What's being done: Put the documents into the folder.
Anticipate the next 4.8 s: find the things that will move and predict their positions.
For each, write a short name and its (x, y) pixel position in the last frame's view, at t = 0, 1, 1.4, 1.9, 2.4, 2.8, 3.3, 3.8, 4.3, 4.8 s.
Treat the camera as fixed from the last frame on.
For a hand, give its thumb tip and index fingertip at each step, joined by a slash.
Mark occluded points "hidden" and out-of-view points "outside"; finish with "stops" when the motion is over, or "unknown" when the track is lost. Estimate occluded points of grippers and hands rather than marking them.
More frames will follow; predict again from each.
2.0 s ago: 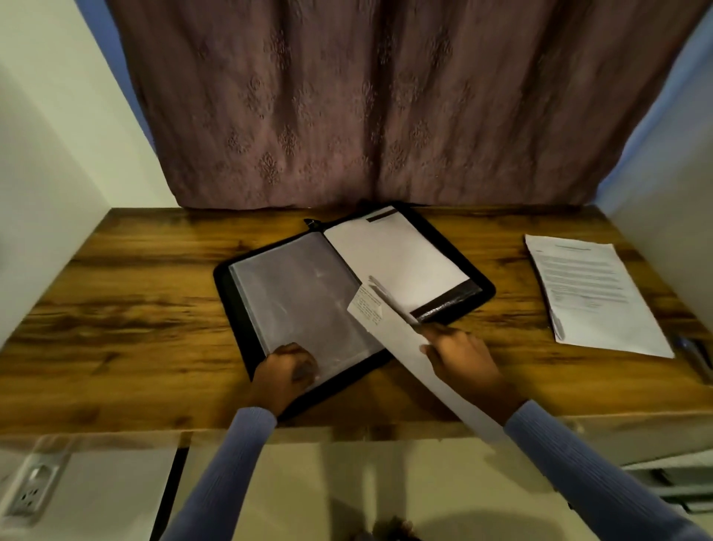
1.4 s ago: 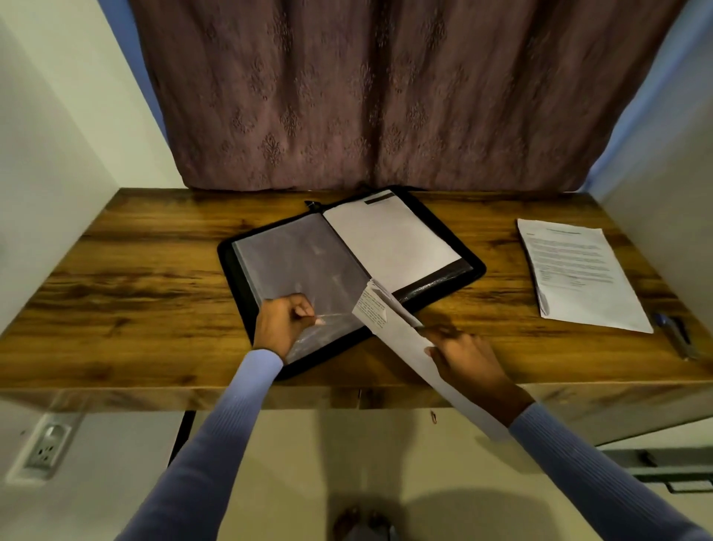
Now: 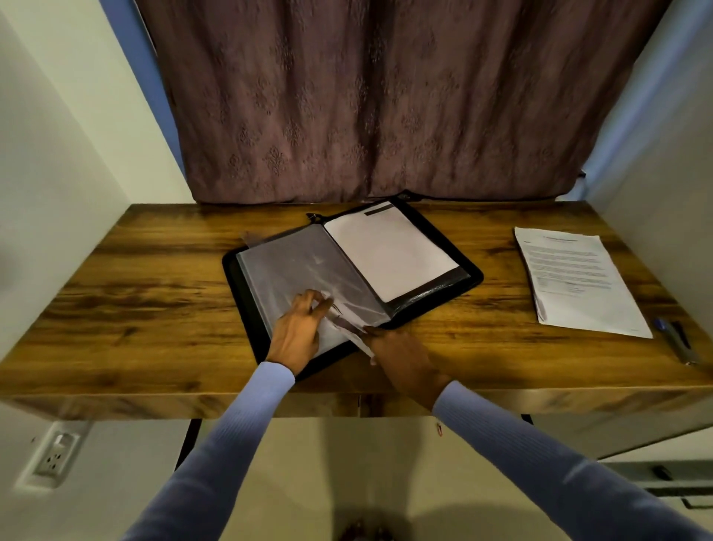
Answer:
stack of printed white documents: (362, 340) (366, 377) (357, 369) (362, 372) (362, 377) (356, 386) (353, 363) (342, 343) (313, 292) (308, 278)
left hand: (305, 336)/(326, 303) (293, 347)/(299, 340) (292, 352)/(293, 344) (310, 322)/(288, 323) (300, 339)/(297, 332) (300, 341)/(294, 337) (301, 347)/(292, 342) (303, 342)/(295, 341) (303, 333)/(296, 336) (303, 331)/(304, 334)
right hand: (367, 355)/(361, 336) (392, 345)/(392, 335) (387, 335)/(386, 337) (389, 337)/(389, 335) (430, 388)/(426, 379) (407, 430)/(407, 421) (387, 419)/(396, 398) (382, 410)/(387, 401) (343, 336)/(344, 337) (336, 319)/(343, 329)

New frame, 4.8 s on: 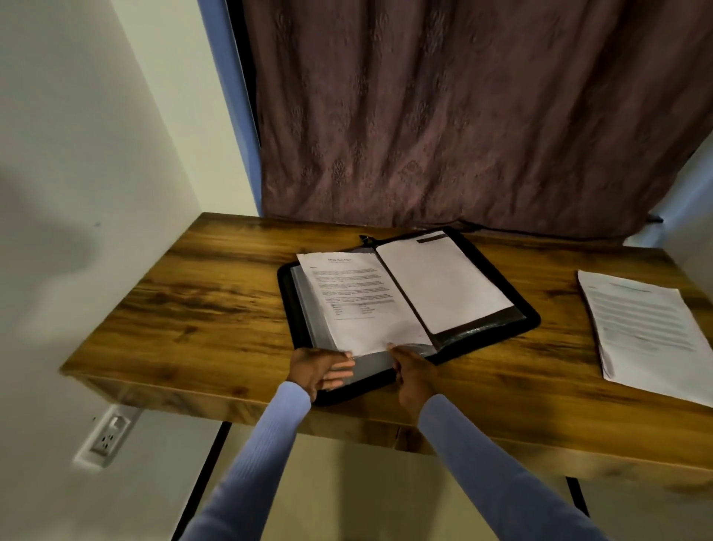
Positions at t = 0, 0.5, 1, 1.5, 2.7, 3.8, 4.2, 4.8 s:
stack of printed white documents: (361, 301) (355, 295) (354, 291) (423, 261) (441, 281) stops
stack of printed white documents: (648, 332) (648, 332) (648, 332) (648, 332) (659, 328) (626, 270) (636, 276) (598, 279)
left hand: (352, 354)/(353, 357) (346, 352)/(349, 355) (347, 342)/(350, 342) (425, 302)/(423, 310) (617, 311)/(605, 307) (593, 274)/(577, 251) (612, 270)/(601, 251) (580, 247)/(578, 248)
right hand: (384, 345)/(390, 357) (375, 340)/(379, 354) (357, 362)/(359, 342) (477, 283)/(479, 283) (640, 330)/(640, 324) (674, 275)/(677, 268) (665, 288)/(675, 275) (614, 260)/(604, 253)

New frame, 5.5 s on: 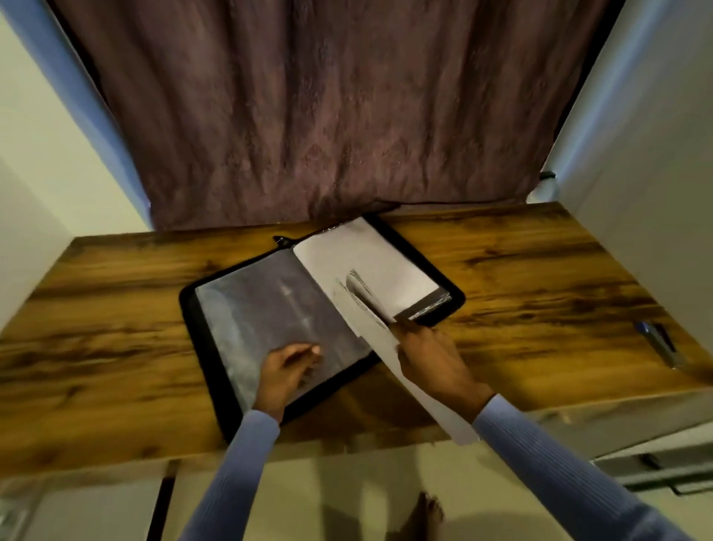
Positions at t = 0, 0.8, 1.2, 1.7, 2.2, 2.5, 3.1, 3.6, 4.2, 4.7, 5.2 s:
stack of printed white documents: (399, 357) (383, 448) (381, 454) (328, 415) (346, 436) (355, 444) (345, 445) (342, 452) (339, 434) (333, 445) (320, 412)
left hand: (319, 353)/(321, 353) (269, 390)/(273, 390) (254, 385)/(271, 364) (273, 382)/(289, 343) (263, 393)/(289, 351) (295, 393)/(299, 361) (263, 365)/(242, 370) (260, 379)/(256, 372) (263, 380)/(262, 368) (261, 385)/(258, 379) (260, 391)/(256, 380)
right hand: (396, 340)/(388, 325) (390, 412)/(380, 381) (387, 422)/(378, 391) (358, 420)/(342, 397) (330, 407)/(328, 381) (369, 378)/(357, 361) (364, 383)/(355, 351) (377, 402)/(375, 393) (394, 418)/(396, 416) (386, 518)/(386, 505) (369, 476)/(372, 458)

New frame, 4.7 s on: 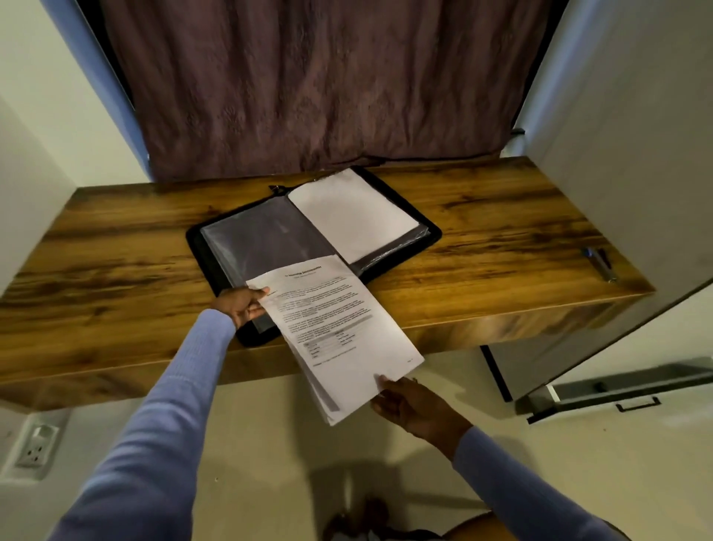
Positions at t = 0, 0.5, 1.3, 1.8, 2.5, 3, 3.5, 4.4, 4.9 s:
dark zippered document folder: (320, 247) (314, 246) (315, 237) (316, 235) (316, 231) (314, 233) (314, 238) (308, 228) (352, 193)
stack of printed white documents: (333, 331) (323, 309) (284, 258) (278, 248) (271, 236) (272, 235) (267, 249) (268, 223) hidden
left hand: (270, 294)/(267, 288) (270, 297)/(264, 293) (269, 290)/(268, 285) (270, 288)/(269, 285) (274, 286)/(275, 285) (267, 283)/(271, 279) (239, 322)/(242, 323) (244, 248)/(242, 251) (365, 222)/(369, 201)
right hand: (377, 380)/(376, 375) (362, 352)/(364, 341) (307, 290)/(314, 286) (300, 284)/(307, 282) (294, 267)/(301, 272) (283, 302)/(278, 279) (274, 340)/(283, 332) (278, 284)/(288, 274) (404, 207)/(420, 220)

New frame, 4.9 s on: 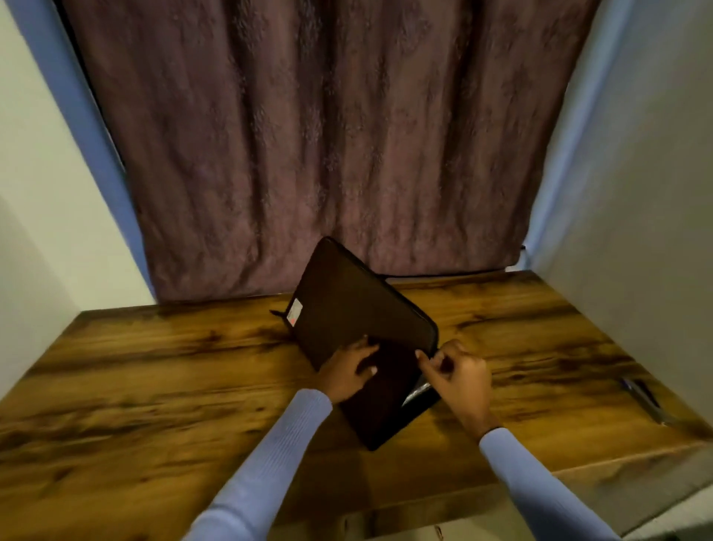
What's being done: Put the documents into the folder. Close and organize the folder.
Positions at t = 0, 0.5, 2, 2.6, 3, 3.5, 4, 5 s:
dark zippered document folder: (362, 335) (383, 351) (391, 358) (385, 357) (384, 356) (383, 354) (385, 354) (388, 358)
left hand: (377, 365)/(379, 339) (407, 395)/(384, 361) (291, 436)/(283, 435) (282, 450)/(272, 446) (277, 429)/(261, 440) (278, 430)/(268, 440) (283, 444)/(271, 434) (281, 459)/(288, 454)
right hand: (419, 354)/(438, 369) (411, 375)/(422, 370) (285, 411)/(293, 410) (273, 439)/(277, 437) (279, 434)/(272, 438) (286, 444)/(280, 438) (285, 440)/(277, 433) (282, 378)/(280, 374)

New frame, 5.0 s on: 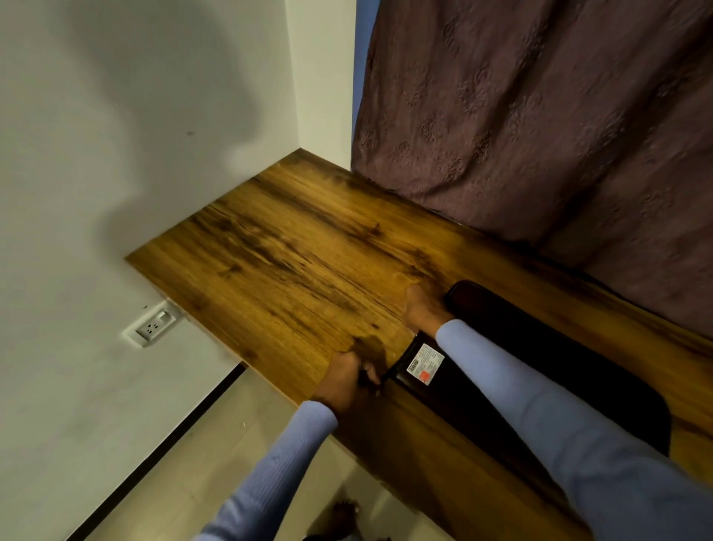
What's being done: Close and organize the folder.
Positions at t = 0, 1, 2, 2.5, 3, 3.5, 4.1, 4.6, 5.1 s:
dark zippered document folder: (540, 390) (517, 395) (518, 400) (518, 402) (514, 393) (510, 387) (513, 385) (527, 400) (531, 400)
left hand: (366, 386)/(373, 389) (435, 334)/(428, 322) (460, 289)/(453, 285) (609, 365)/(591, 356) (601, 355)/(591, 348) (634, 375)/(617, 365) (633, 377)/(622, 362) (567, 508)/(598, 455) (580, 489)/(608, 459)
right hand: (410, 316)/(410, 310) (462, 269)/(463, 265) (619, 356)/(615, 353) (632, 360)/(636, 354) (700, 417)/(688, 408) (679, 444)/(665, 444) outside outside outside

